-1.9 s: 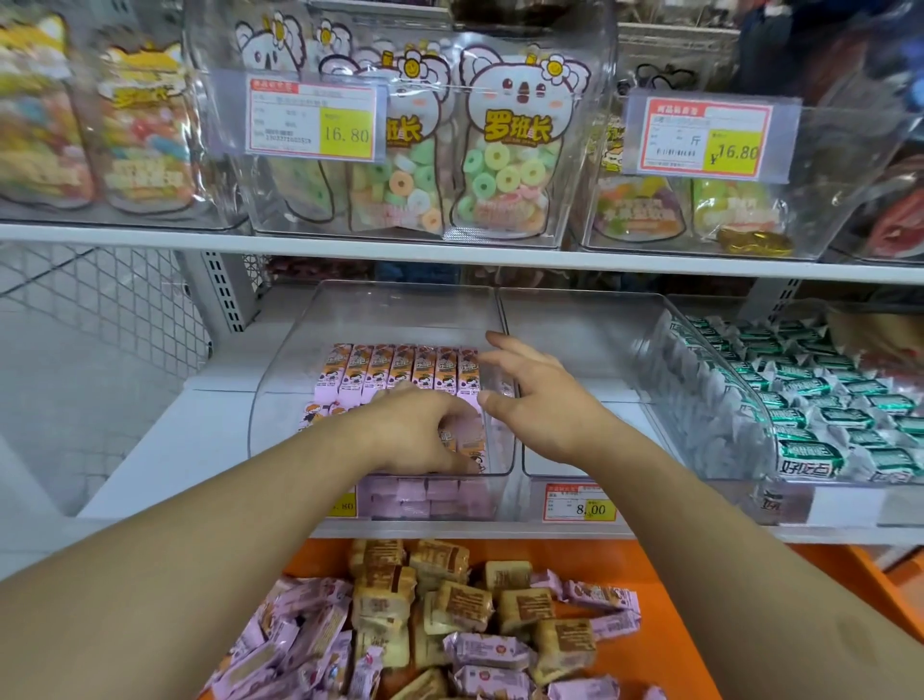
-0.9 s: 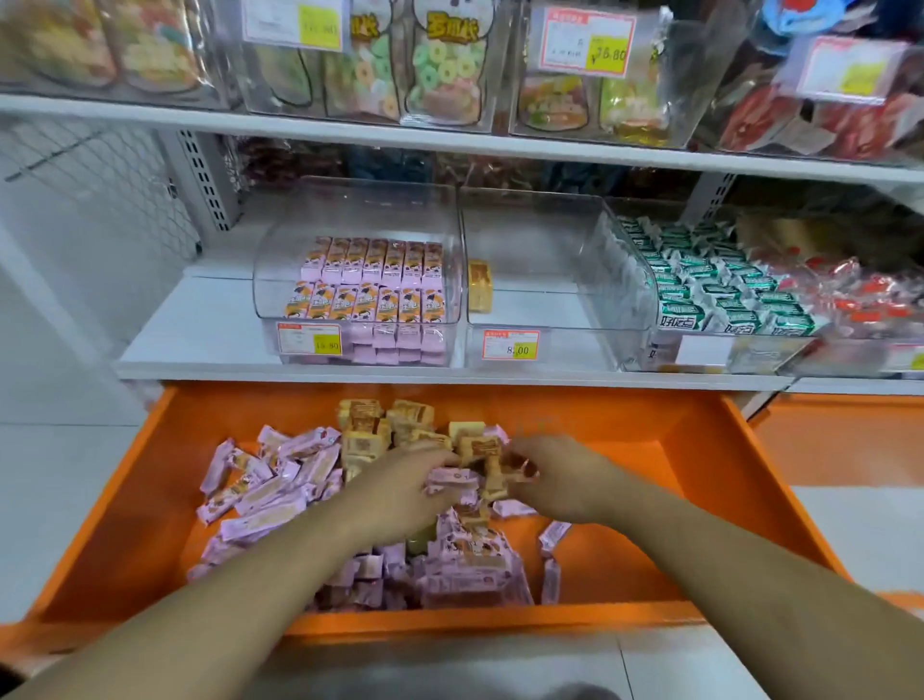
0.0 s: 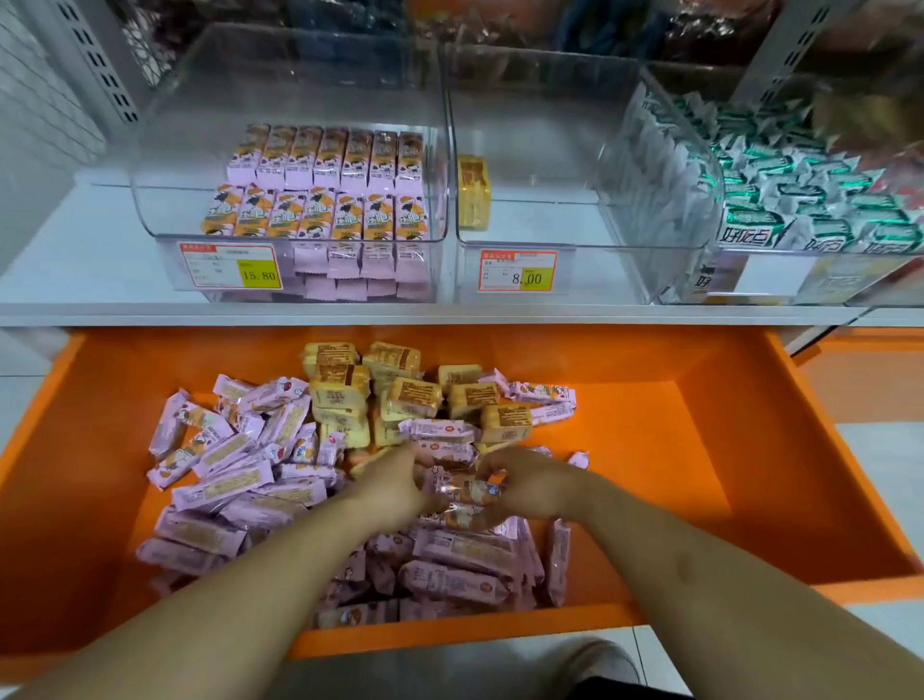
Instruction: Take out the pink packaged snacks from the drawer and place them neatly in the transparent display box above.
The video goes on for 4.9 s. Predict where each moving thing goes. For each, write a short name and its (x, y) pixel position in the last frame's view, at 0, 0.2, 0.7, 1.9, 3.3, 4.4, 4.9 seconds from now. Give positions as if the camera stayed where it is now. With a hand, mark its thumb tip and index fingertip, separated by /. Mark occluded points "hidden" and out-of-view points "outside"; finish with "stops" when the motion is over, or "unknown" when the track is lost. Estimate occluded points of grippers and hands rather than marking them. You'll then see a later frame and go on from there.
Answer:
pair of pink snack packets: (462, 491) (459, 447) (454, 392) (368, 303) (288, 164) (251, 124) (252, 134)
left hand: (447, 497)/(436, 466) (442, 470)/(432, 437) (401, 462)/(410, 381) (358, 341)/(350, 311) (159, 143)/(120, 48) (139, 159)/(82, 52) (301, 291)/(290, 183)
right hand: (472, 519)/(474, 478) (477, 482)/(472, 438) (456, 438)/(417, 375) (346, 239)/(350, 196) (225, 198)/(257, 78) (226, 138)/(259, 68) (353, 274)/(379, 207)

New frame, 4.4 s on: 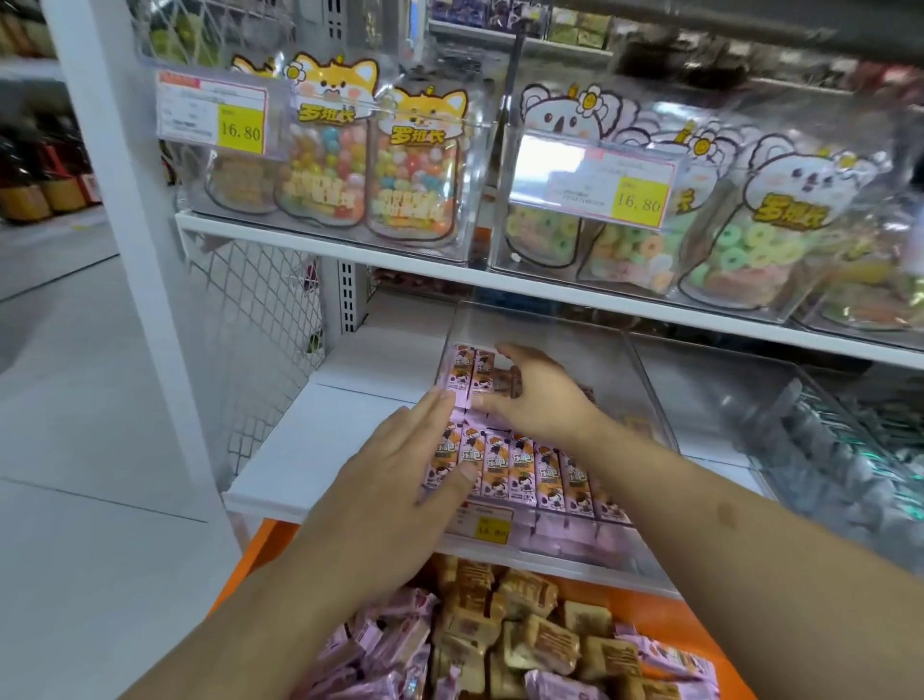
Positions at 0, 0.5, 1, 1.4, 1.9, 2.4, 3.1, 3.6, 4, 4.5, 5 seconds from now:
pink snack packet: hidden hidden hidden hidden outside outside (642, 624) (626, 659) (611, 663) (576, 522) (507, 392)
pink snack packet: hidden hidden outside outside outside outside (730, 640) (689, 657) (674, 674) (621, 529) (532, 386)
left hand: (478, 460)/(452, 375) (641, 640)/(608, 512) outside outside outside outside/(663, 663) (651, 587)/(654, 607) (721, 671)/(613, 623) (725, 675)/(600, 625) (539, 482)/(518, 420) (475, 463)/(434, 368)
right hand: (472, 396)/(498, 343) (644, 598)/(652, 523) outside outside outside outside (701, 694)/(713, 604) outside/(695, 607) outside/(603, 540) (570, 599)/(584, 444) (504, 414)/(518, 349)

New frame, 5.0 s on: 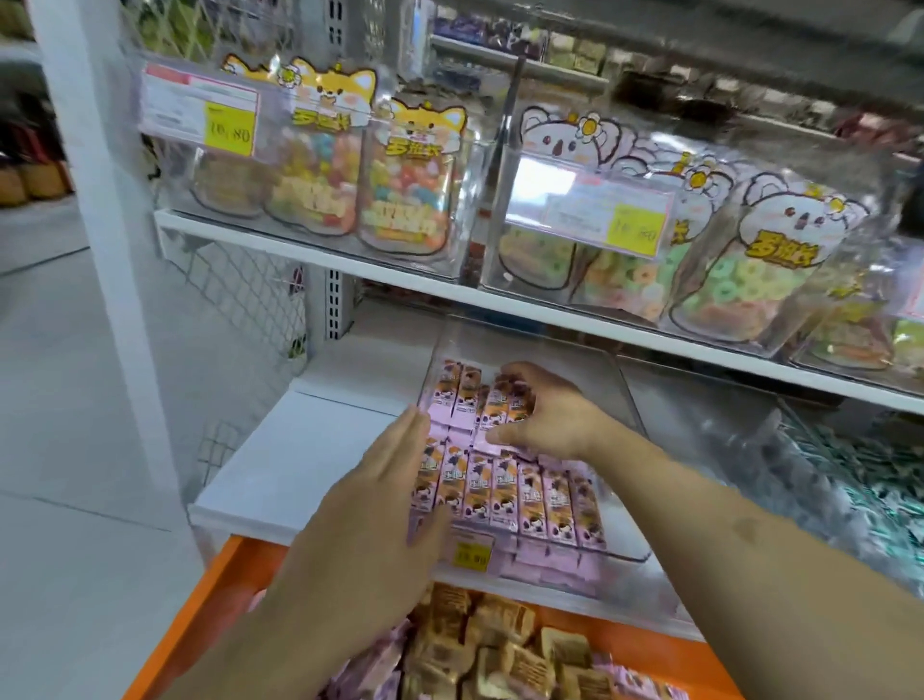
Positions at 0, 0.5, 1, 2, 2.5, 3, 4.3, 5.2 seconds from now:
pink snack packet: hidden hidden hidden outside outside outside (705, 684) outside
left hand: (458, 487)/(420, 385) (455, 488)/(421, 388) (457, 533)/(442, 426) outside outside outside (686, 691)/(556, 672) outside
right hand: (488, 433)/(505, 367) (478, 425)/(495, 381) (510, 474)/(527, 407) outside outside outside outside outside/(711, 663)

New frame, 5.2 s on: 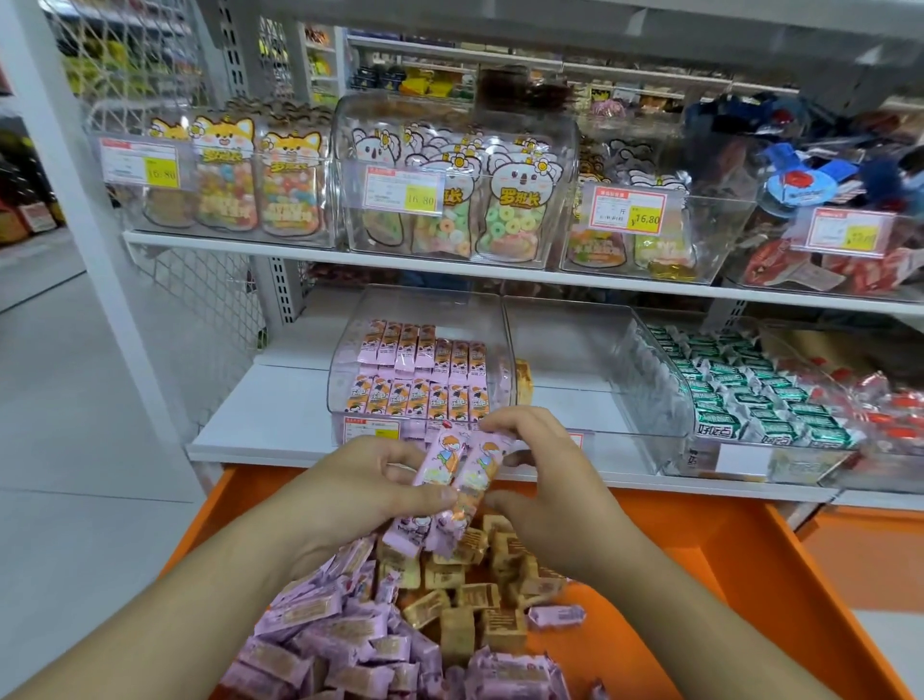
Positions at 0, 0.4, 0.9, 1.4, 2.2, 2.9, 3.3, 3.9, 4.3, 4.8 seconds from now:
pink snack packet: (429, 483) (428, 487) (437, 476) (440, 365) (443, 350) stops
pink snack packet: (469, 488) (463, 491) (468, 475) (464, 361) (462, 341) (459, 334) (462, 345) stops
left hand: (459, 499)/(448, 481) (471, 492)/(455, 485) (481, 477)/(459, 483) (394, 413)/(393, 384) (396, 408)/(393, 384) (393, 419)/(388, 387) (394, 422)/(386, 383) (393, 545)/(398, 509) (375, 636)/(384, 603) (378, 614)/(382, 600)
right hand: (480, 493)/(476, 430) (478, 487)/(461, 433) (432, 523)/(446, 414) (430, 387)/(448, 327) (440, 361)/(442, 316) (426, 365)/(437, 334) (427, 368)/(436, 331) (426, 579)/(420, 546) (404, 653)/(419, 641) (421, 630)/(431, 610)

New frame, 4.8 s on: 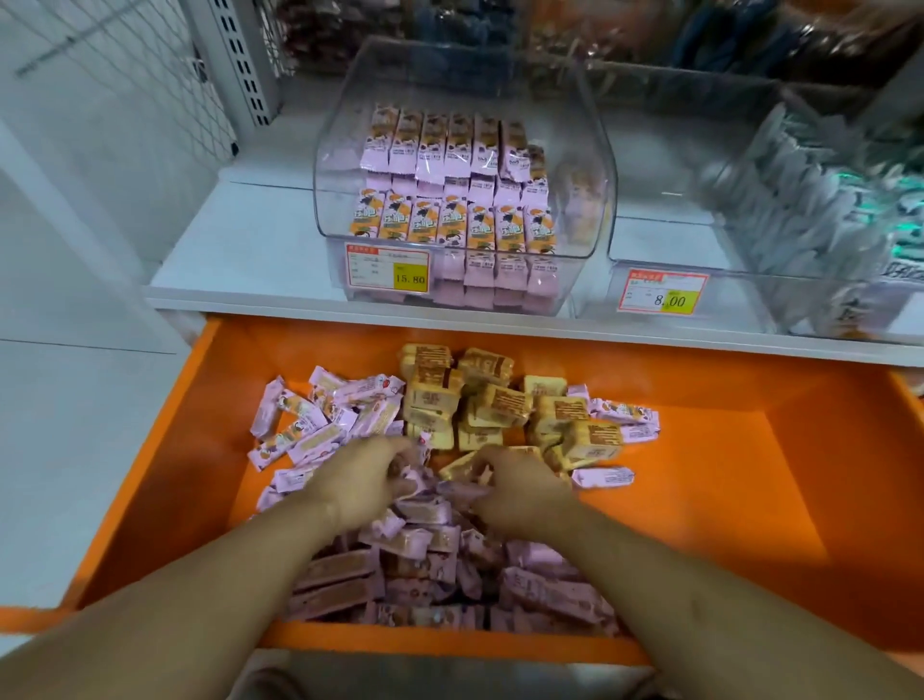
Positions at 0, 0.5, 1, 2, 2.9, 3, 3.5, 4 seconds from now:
pink snack packet: (413, 473) (456, 366) (479, 328) (459, 288) (522, 228) (547, 187) (537, 161) (541, 152)
pink snack packet: (462, 489) (560, 336) (529, 303) (541, 304) (608, 252) (640, 235) (660, 219) (655, 213)
left hand: (412, 483)/(416, 469) (435, 297)/(464, 310) (485, 321)/(494, 288) (514, 264)/(429, 177) (575, 293)/(518, 143) (591, 241)/(545, 103) (551, 181)/(546, 105) (544, 159)/(540, 108)
right hand: (463, 502)/(473, 480) (616, 367)/(599, 335) (561, 318)/(583, 295) (542, 320)/(586, 269) (653, 251)/(687, 225) (682, 227)/(716, 199) (692, 194)/(726, 181) (697, 190)/(729, 178)

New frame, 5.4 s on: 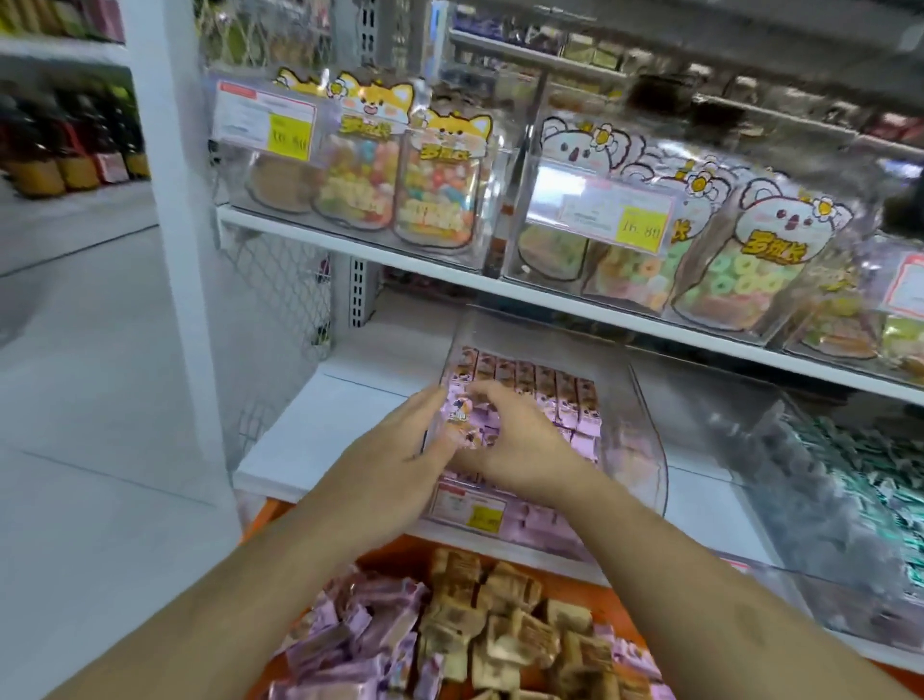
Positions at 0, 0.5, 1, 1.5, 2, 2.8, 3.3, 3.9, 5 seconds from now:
pink snack packet: (459, 414) (447, 428) stops
pink snack packet: hidden hidden hidden (353, 695) outside (463, 644) (559, 656) (620, 644) (526, 448)
pink snack packet: hidden hidden hidden outside outside (563, 693) outside (664, 667) (558, 447)
left hand: (455, 420)/(452, 371) (453, 423)/(451, 378) (459, 600)/(464, 560) (332, 699)/(347, 652) outside (497, 656)/(447, 622) (613, 656)/(579, 631) outside/(641, 621) (482, 461)/(466, 397)
right hand: (437, 458)/(460, 406) (445, 471)/(476, 386) outside/(539, 618) outside/(424, 674) outside outside/(551, 648) outside/(698, 692) (693, 617)/(652, 562) (516, 476)/(552, 391)

